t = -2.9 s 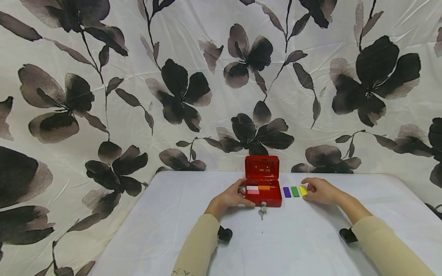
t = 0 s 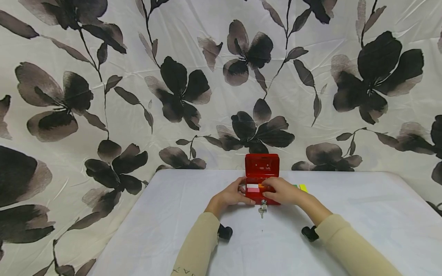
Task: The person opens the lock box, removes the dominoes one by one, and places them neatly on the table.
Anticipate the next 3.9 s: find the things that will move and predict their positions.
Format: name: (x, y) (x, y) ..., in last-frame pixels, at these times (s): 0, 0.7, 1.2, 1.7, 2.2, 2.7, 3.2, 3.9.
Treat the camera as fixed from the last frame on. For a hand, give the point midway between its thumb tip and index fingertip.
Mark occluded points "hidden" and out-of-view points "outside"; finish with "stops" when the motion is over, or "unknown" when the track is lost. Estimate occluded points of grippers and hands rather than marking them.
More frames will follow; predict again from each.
right hand: (255, 190) (251, 191) (248, 191) (246, 190) (245, 191) (245, 192) (244, 191) (248, 185)

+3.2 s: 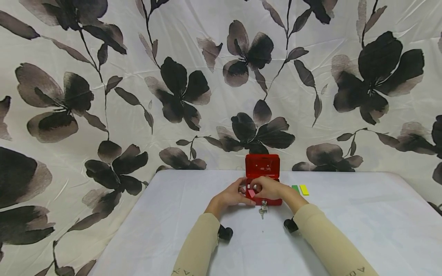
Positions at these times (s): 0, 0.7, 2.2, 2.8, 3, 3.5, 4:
pink domino: (251, 193) (256, 185) (288, 183) (302, 183) (306, 184) (312, 185) (313, 188)
right hand: (245, 192) (248, 185) (280, 184) (292, 185) (297, 185) (302, 186) (305, 189)

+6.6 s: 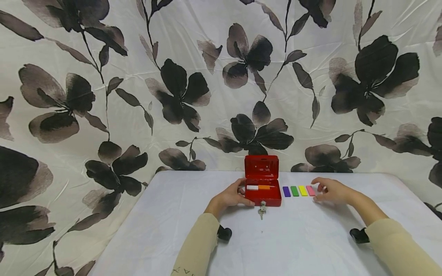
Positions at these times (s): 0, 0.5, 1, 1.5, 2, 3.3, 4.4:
right hand: (304, 191) (299, 189) (282, 187) (267, 186) (260, 187) (256, 191) (253, 193)

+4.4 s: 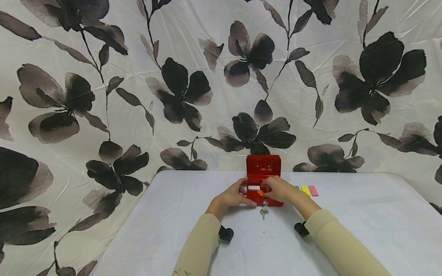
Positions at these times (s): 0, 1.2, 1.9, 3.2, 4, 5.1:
orange domino: (262, 192) (262, 193) (263, 192) (264, 187) (273, 185) (304, 183)
right hand: (255, 193) (255, 193) (256, 194) (256, 188) (266, 186) (295, 185)

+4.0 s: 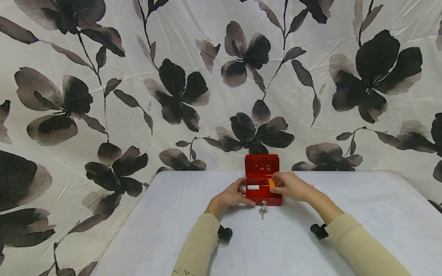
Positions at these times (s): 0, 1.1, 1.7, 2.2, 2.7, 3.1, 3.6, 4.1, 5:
orange domino: (271, 184) (302, 182) (319, 183) (321, 186) (320, 188) stops
right hand: (264, 186) (293, 184) (311, 185) (313, 187) (311, 189) (311, 190) (311, 190) (312, 189) (308, 188)

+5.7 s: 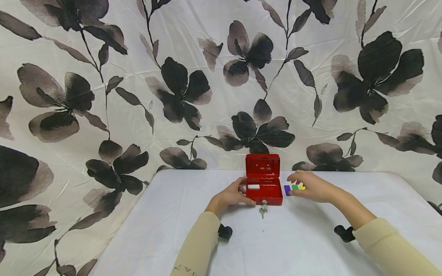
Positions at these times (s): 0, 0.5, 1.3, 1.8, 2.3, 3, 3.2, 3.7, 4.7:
right hand: (280, 187) (264, 188) (253, 188) (250, 190) (247, 190) (245, 190) (244, 190) (242, 190) (247, 187)

